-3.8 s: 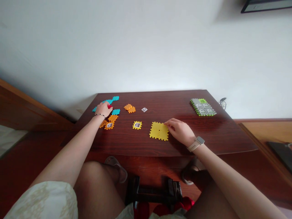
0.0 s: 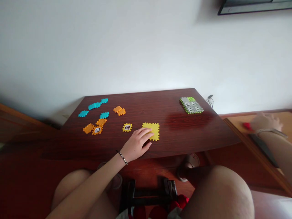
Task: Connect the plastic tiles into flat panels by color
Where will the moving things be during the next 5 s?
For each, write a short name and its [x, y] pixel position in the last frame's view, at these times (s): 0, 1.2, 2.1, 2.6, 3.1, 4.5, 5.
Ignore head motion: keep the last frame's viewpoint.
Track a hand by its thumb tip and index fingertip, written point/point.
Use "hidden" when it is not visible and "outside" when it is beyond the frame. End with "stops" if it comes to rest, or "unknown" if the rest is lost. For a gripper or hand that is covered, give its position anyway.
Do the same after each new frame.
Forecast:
small yellow tile with patterned center: [127, 128] [127, 128] [128, 128] [131, 126] [145, 132] [148, 124] [148, 124]
large yellow plastic tile: [151, 131] [147, 130] [147, 131] [146, 133] [146, 136] [154, 137] [154, 137]
left hand: [150, 142]/[155, 135] [149, 141]/[152, 135] [131, 130]/[130, 122] [133, 130]/[134, 117] [143, 138]/[147, 124] [152, 157]/[160, 147] [156, 160]/[160, 146]

